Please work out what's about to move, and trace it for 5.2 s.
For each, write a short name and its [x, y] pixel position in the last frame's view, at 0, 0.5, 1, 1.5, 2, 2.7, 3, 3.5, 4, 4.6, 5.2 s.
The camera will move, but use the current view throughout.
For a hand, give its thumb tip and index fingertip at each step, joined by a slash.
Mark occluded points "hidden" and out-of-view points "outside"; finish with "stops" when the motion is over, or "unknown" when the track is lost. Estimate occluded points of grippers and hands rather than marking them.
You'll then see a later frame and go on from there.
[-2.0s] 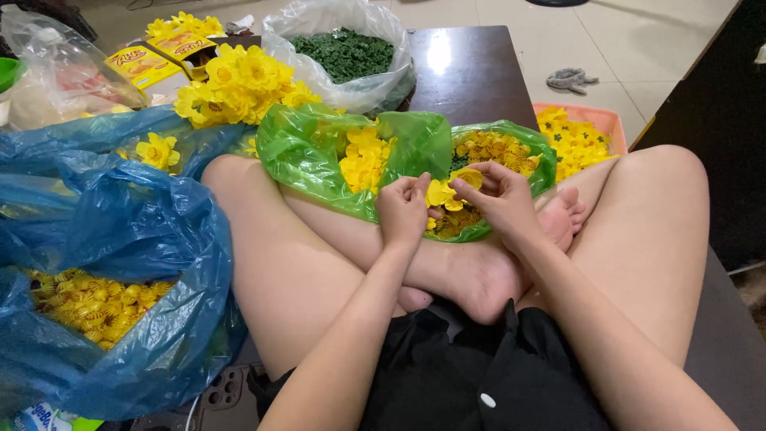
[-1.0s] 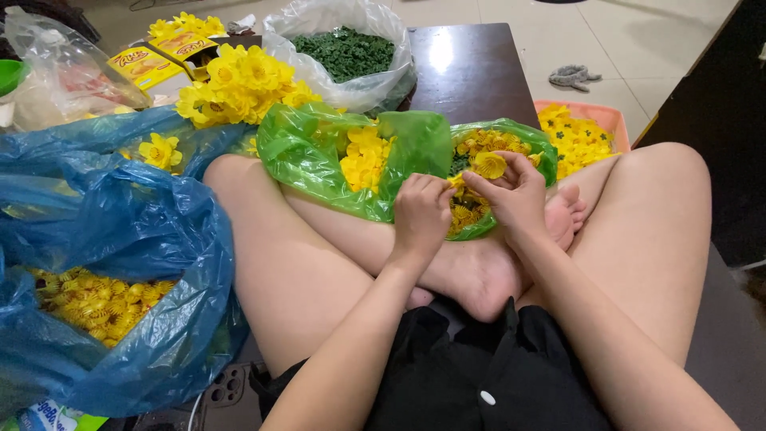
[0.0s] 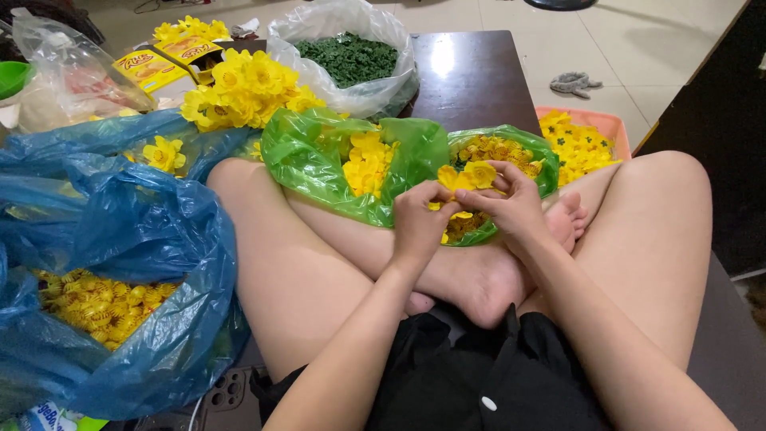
yellow artificial flower with cupped center: [481, 174] [497, 179] [492, 178] [486, 175] [477, 177] [481, 177] [482, 175] [497, 178] [492, 173] [455, 187] [455, 189]
yellow fabric petal layer: hidden hidden hidden [460, 173] [454, 186] [450, 181] [443, 182] [409, 176] [429, 183] [440, 183] [448, 188]
left hand: [465, 206]/[452, 201] [450, 187]/[436, 187] [428, 178]/[423, 184] [458, 190]/[433, 175] [447, 194]/[435, 188] [436, 186]/[431, 184] [429, 181]/[427, 181] [389, 182]/[387, 182] [420, 177]/[412, 175] [436, 180]/[438, 181] [444, 184]/[444, 180]
right hand: [461, 196]/[482, 166] [491, 192]/[496, 171] [436, 222]/[450, 152] [460, 195]/[480, 163] [458, 198]/[476, 165] [462, 195]/[483, 168] [461, 195]/[482, 166] [482, 197]/[501, 169] [475, 176]/[484, 160] [446, 209]/[454, 191] [450, 202]/[457, 186]

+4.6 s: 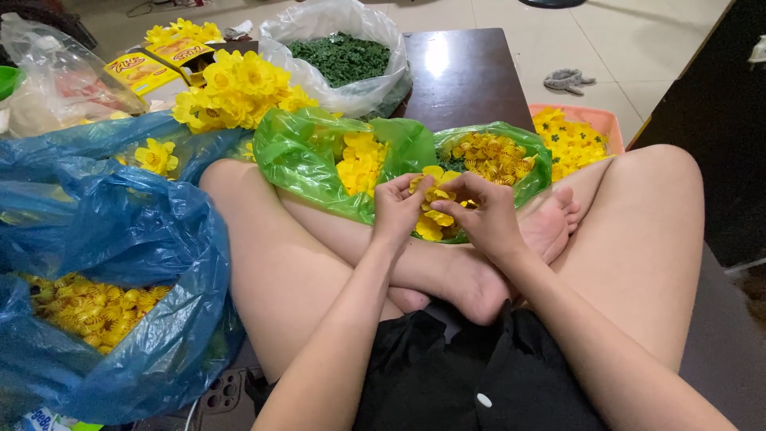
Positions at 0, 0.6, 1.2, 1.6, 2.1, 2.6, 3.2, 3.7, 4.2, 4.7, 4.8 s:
yellow artificial flower with cupped center: [445, 184] [445, 186] [496, 163] [497, 165] [486, 161] [460, 188] [455, 186] [451, 187] [416, 172] stops
yellow fabric petal layer: [431, 181] [438, 185] [488, 165] [490, 166] [479, 163] [458, 189] [452, 187] [450, 188] [416, 173] stops
yellow fabric petal layer: [446, 200] [446, 200] [446, 200] [466, 197] [444, 167] [439, 175] [441, 181] [446, 189] [417, 175] stops
left hand: [427, 178]/[429, 179] [435, 182]/[435, 178] [411, 186]/[422, 178] [456, 219]/[443, 213] [431, 172]/[432, 166] [431, 180]/[430, 176] [435, 185]/[434, 181] [435, 177]/[438, 188] [421, 171]/[417, 174] stops
right hand: [437, 207]/[444, 189] [441, 199]/[447, 184] [486, 160]/[495, 154] [486, 164]/[497, 155] [476, 170]/[484, 155] [443, 199]/[449, 184] [445, 196]/[454, 187] [443, 198]/[463, 177] [474, 160]/[478, 155] [456, 175]/[447, 172] [457, 171]/[451, 170]

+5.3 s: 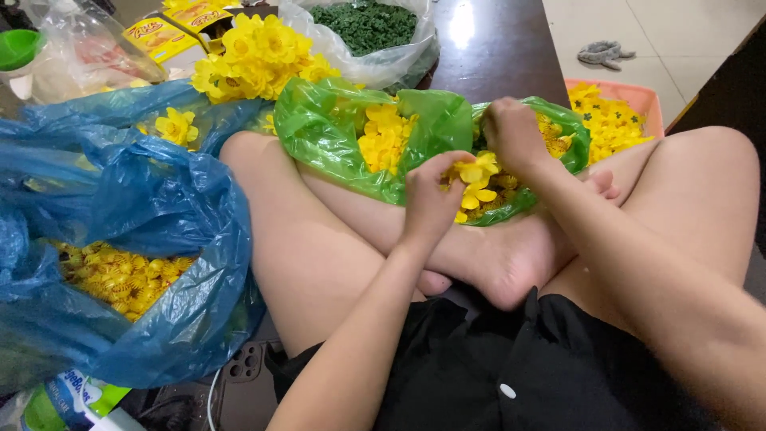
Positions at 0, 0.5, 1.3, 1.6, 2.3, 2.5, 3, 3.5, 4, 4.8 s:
yellow artificial flower with cupped center: [475, 169] [482, 179] [486, 180] [485, 181] [489, 184] [490, 183] [484, 176] [482, 172] [491, 168] [497, 171]
left hand: [465, 177]/[473, 157] [467, 179]/[480, 167] [463, 182]/[482, 168] [463, 182]/[482, 170] [468, 188]/[481, 180] [467, 188]/[481, 181] [475, 184]/[475, 166] [479, 167]/[451, 164] [483, 180]/[476, 158] [479, 183]/[477, 181]
right hand: [489, 122]/[488, 120] [491, 165]/[489, 149] [488, 166]/[487, 152] [488, 168]/[486, 156] [485, 171]/[478, 164] [485, 172]/[478, 166] [494, 176]/[485, 166] [501, 177]/[495, 162] [500, 169]/[496, 159] [504, 169]/[497, 171]

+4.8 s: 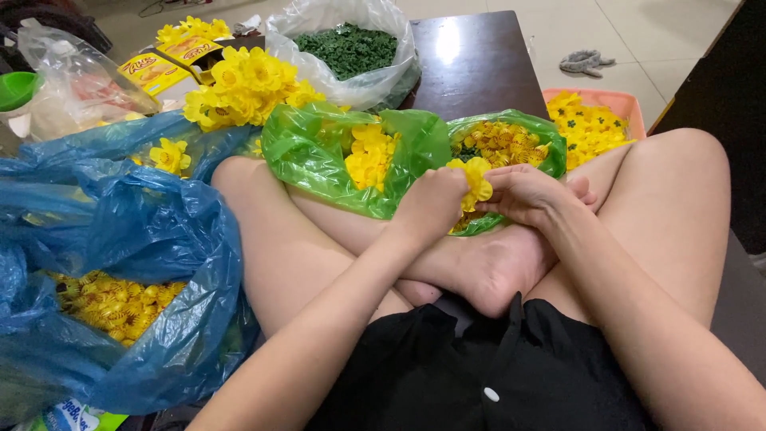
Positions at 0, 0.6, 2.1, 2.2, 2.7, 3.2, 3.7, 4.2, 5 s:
left hand: [455, 193]/[454, 191] [474, 186]/[457, 179] [469, 188]/[456, 203] [468, 184]/[454, 198] [468, 185]/[461, 196] [466, 185]/[478, 195] [476, 185]/[461, 192] [469, 193]/[477, 213] [476, 182]/[460, 191]

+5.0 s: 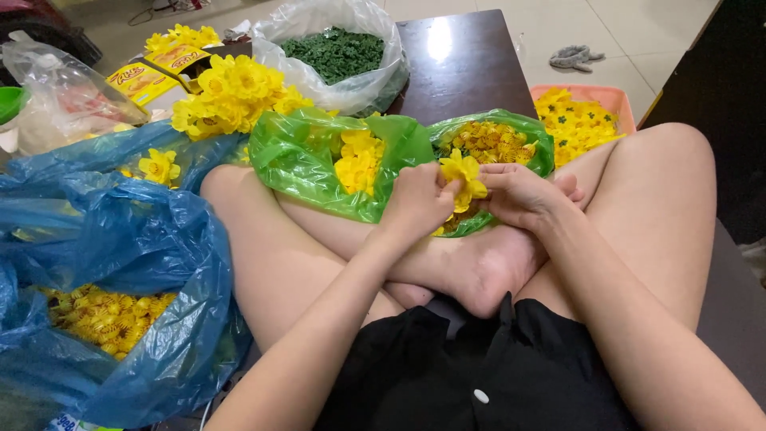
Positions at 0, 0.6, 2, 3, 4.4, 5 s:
yellow artificial flower with cupped center: [462, 177] [467, 185] [448, 195] [452, 190] hidden hidden
left hand: [459, 185]/[444, 195] [454, 198]/[446, 201] [430, 185]/[430, 190] [432, 188]/[432, 191] [378, 186]/[385, 186] [378, 197]/[382, 197]
right hand: [476, 182]/[466, 174] [477, 187]/[467, 185] [448, 203]/[441, 185] [446, 188]/[446, 181] [459, 157]/[454, 151] [449, 166]/[443, 152]

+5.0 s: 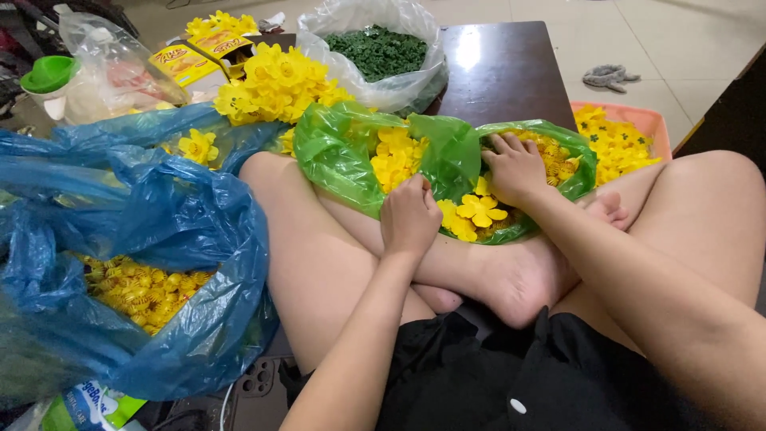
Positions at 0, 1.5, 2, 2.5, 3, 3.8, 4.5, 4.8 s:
small yellow flower stamen: hidden [529, 176] [500, 184] [488, 193] [488, 194] [536, 168] [537, 171] [528, 174]
small yellow petal cup: hidden [454, 195] [473, 180] [479, 185] [482, 189] [536, 168] [537, 171] [528, 174]
yellow five-petal fabric layer: [481, 211] [481, 211] [481, 211] [481, 211] [481, 211] [481, 211] [496, 193] [500, 187]
left hand: [424, 194]/[428, 195] [445, 191]/[444, 199] [467, 180]/[463, 173] [474, 189]/[476, 182] [478, 193]/[482, 185] [479, 195]/[478, 183] [482, 190]/[474, 180] [474, 180]/[476, 181]
right hand: [491, 171]/[485, 156] [520, 184]/[528, 162] [495, 197]/[501, 180] [482, 211]/[493, 193] [482, 209]/[495, 193] [530, 163]/[533, 155] [522, 167]/[530, 159] [502, 196]/[521, 166]

